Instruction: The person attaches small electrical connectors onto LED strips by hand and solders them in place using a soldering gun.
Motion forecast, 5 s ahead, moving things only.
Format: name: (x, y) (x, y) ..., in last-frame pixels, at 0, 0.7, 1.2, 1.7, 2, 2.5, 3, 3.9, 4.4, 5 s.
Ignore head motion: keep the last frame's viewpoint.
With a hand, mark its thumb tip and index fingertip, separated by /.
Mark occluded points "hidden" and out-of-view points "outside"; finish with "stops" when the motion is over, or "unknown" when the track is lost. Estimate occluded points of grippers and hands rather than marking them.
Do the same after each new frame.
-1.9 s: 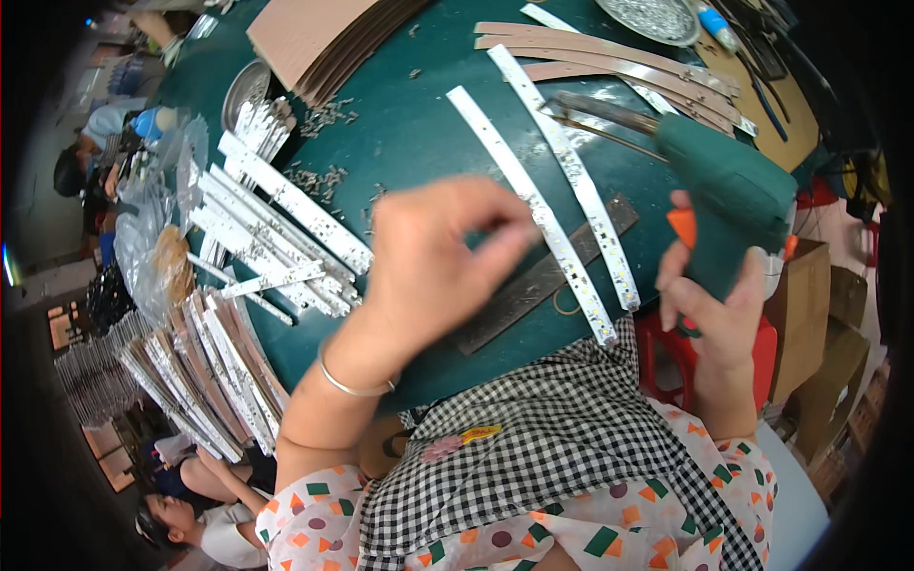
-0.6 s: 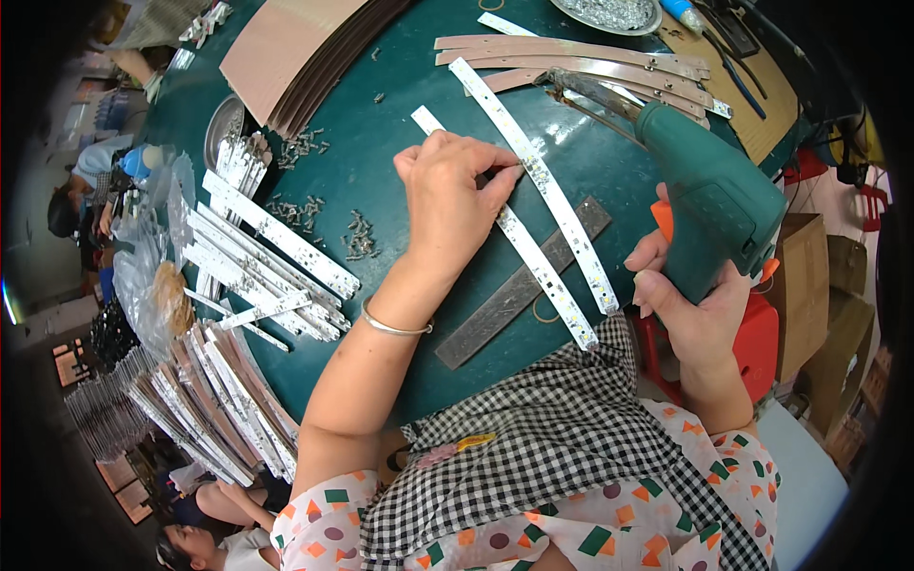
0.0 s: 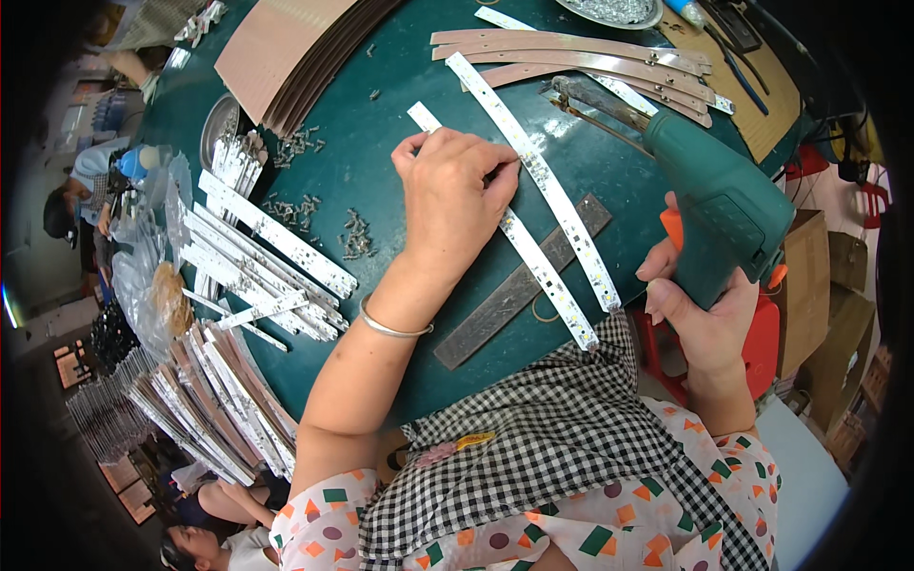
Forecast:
green soldering gun: (710, 186) (696, 199) (697, 199) (734, 189) (776, 178) (702, 40) (688, 42) (654, 87) (715, 110) (640, 230)
white LED strip: (511, 224) (511, 224) (511, 224) (511, 224) (511, 224) (486, 194) (352, 244) hidden hidden hidden
white LED strip: (541, 173) (541, 173) (541, 173) (541, 173) (541, 173) (529, 156) (358, 194) hidden hidden hidden
left hand: (506, 163)/(508, 159) (507, 169)/(506, 164) (509, 170)/(507, 165) (509, 167)/(507, 163) (509, 215)/(512, 178) (594, 312)/(627, 275) (499, 338)/(517, 286) (317, 333)/(331, 275) (602, 112)/(629, 71) (478, 253)/(519, 209)
right hand: (648, 287)/(667, 207) (660, 294)/(660, 241) (662, 297)/(669, 246) (688, 285)/(696, 206) (714, 266)/(727, 184) (691, 104)/(723, 39) (692, 103)/(701, 41) (669, 133)/(676, 73) (665, 162)/(700, 114) (602, 287)/(617, 244)

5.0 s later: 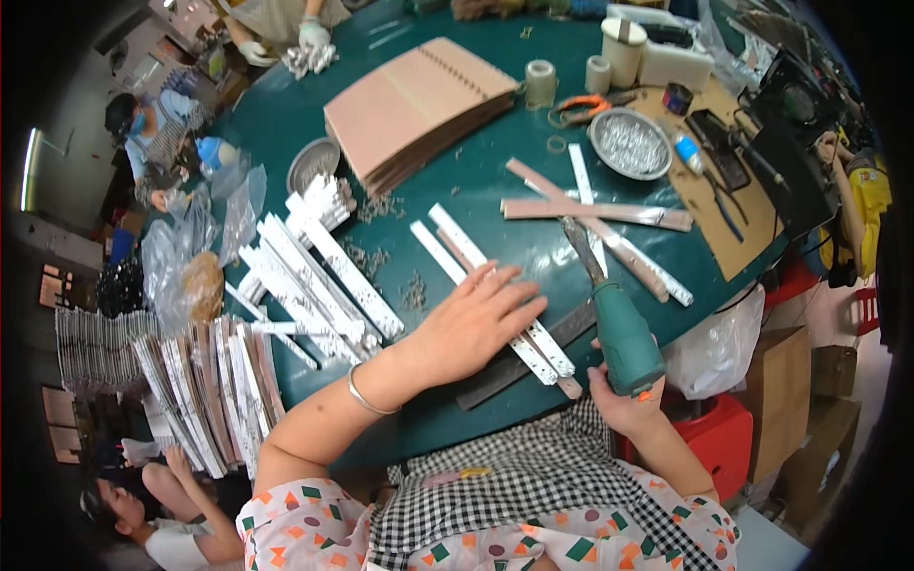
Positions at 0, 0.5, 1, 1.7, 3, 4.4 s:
green soldering gun: (623, 331) (617, 351) (615, 383) (660, 352) (586, 314) (595, 332)
white LED strip: (478, 295) (488, 311) (469, 321) stops
small metal connector: hidden hidden hidden hidden (534, 365) (461, 313)
left hand: (505, 330)/(541, 304) (505, 355)/(520, 333) (492, 363)/(498, 349) (423, 315)/(422, 307) (527, 377)/(521, 363) (456, 320)/(453, 316)
right hand: (589, 372)/(605, 339) (569, 392)/(600, 353) (579, 390)/(589, 378) (589, 385)/(603, 378) (549, 362)/(547, 356) (570, 398)/(582, 350)

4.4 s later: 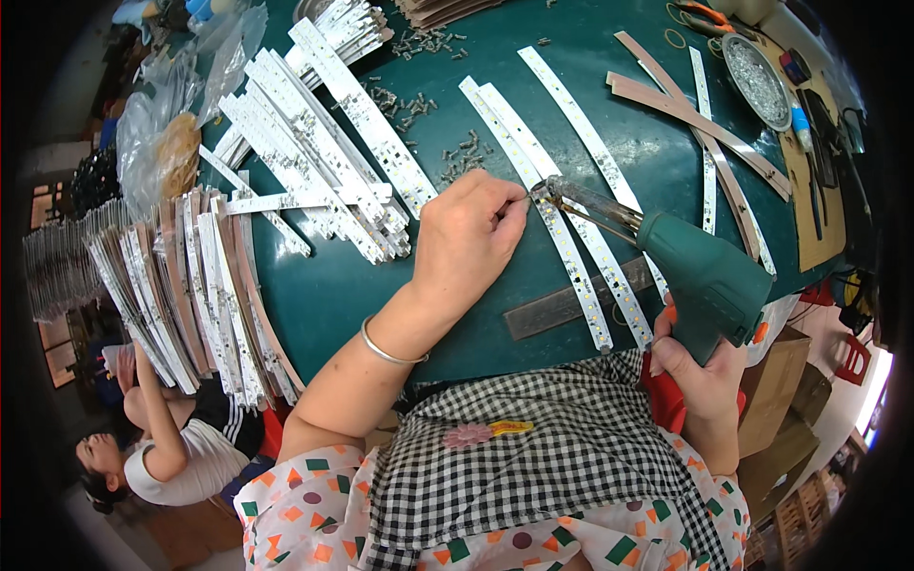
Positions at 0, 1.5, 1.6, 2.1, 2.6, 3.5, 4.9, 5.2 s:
green soldering gun: (700, 274) (728, 289) (731, 299) (749, 284) (752, 287) (852, 212) (686, 193) (743, 214)
white LED strip: (573, 208) (599, 206) stops
small metal connector: (531, 196) (545, 189) stops
small metal connector: hidden hidden hidden hidden (510, 142) (613, 195) (629, 253) (601, 178)
left hand: (518, 202)/(517, 196) (540, 205)/(541, 184) (534, 197)/(535, 178) (479, 149)/(475, 138) (503, 151)/(501, 145) (599, 193)/(606, 174) (605, 263)/(614, 243) (580, 188)/(584, 177)
right hand: (653, 347)/(674, 289) (660, 363)/(683, 274) (655, 368)/(685, 281) (680, 348)/(712, 272) (685, 344)/(717, 272) (778, 265)/(805, 196) (635, 259)/(645, 244) (674, 263)/(690, 229)

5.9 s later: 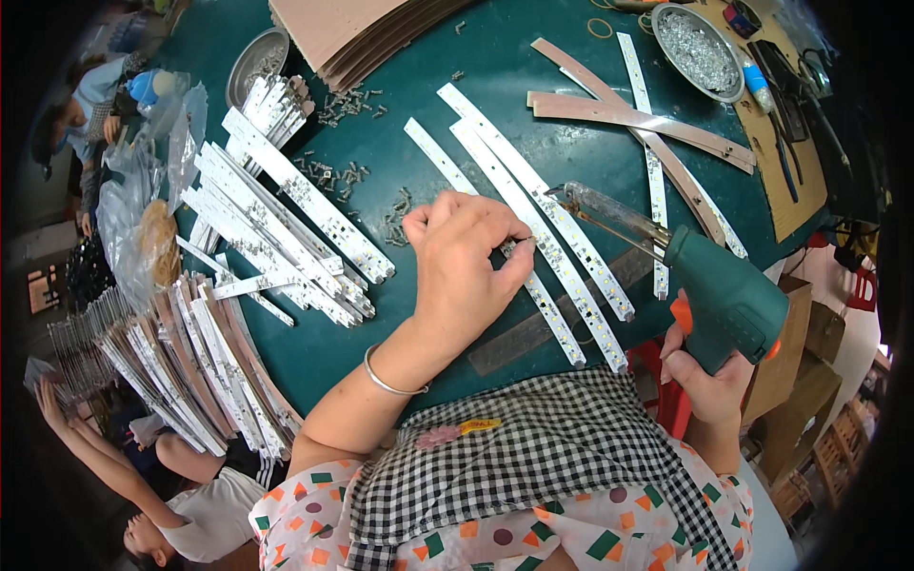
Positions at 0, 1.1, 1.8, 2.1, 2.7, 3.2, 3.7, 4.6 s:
green soldering gun: (717, 285) (708, 301) (705, 299) (715, 295) (746, 268) (742, 257) (726, 239) (663, 230)
small metal connector: hidden hidden hidden hidden hidden hidden (510, 245) (589, 305)
right hand: (666, 354)/(692, 281) (661, 370)/(680, 305) (658, 366)/(675, 316) (669, 367)/(679, 317) (698, 348)/(707, 278) (697, 339)/(709, 269) (666, 323)/(683, 242) (601, 312)/(615, 280)

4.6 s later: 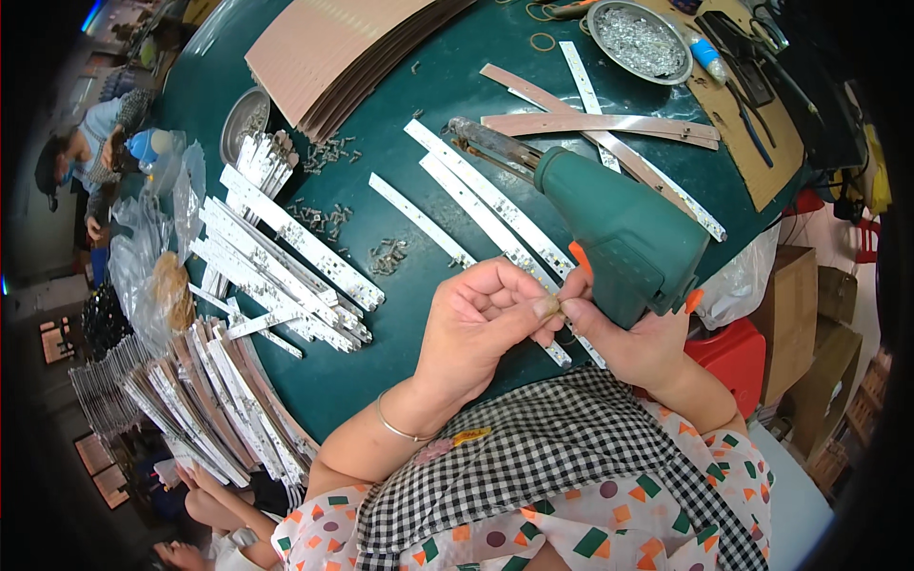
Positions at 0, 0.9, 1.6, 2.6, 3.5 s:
green soldering gun: (617, 221) (616, 229) (666, 200) (670, 234) (665, 238)
small metal connector: (556, 304) (561, 300) (490, 205) (494, 205) (497, 200)
left hand: (540, 301)/(541, 299) (540, 305)/(540, 299) (478, 209)/(472, 203) (482, 212)/(478, 205) (483, 209)/(480, 203)
right hand: (569, 309)/(577, 277) (576, 297)/(581, 257) (608, 277)/(621, 238) (630, 310)/(639, 261) (629, 313)/(636, 267)

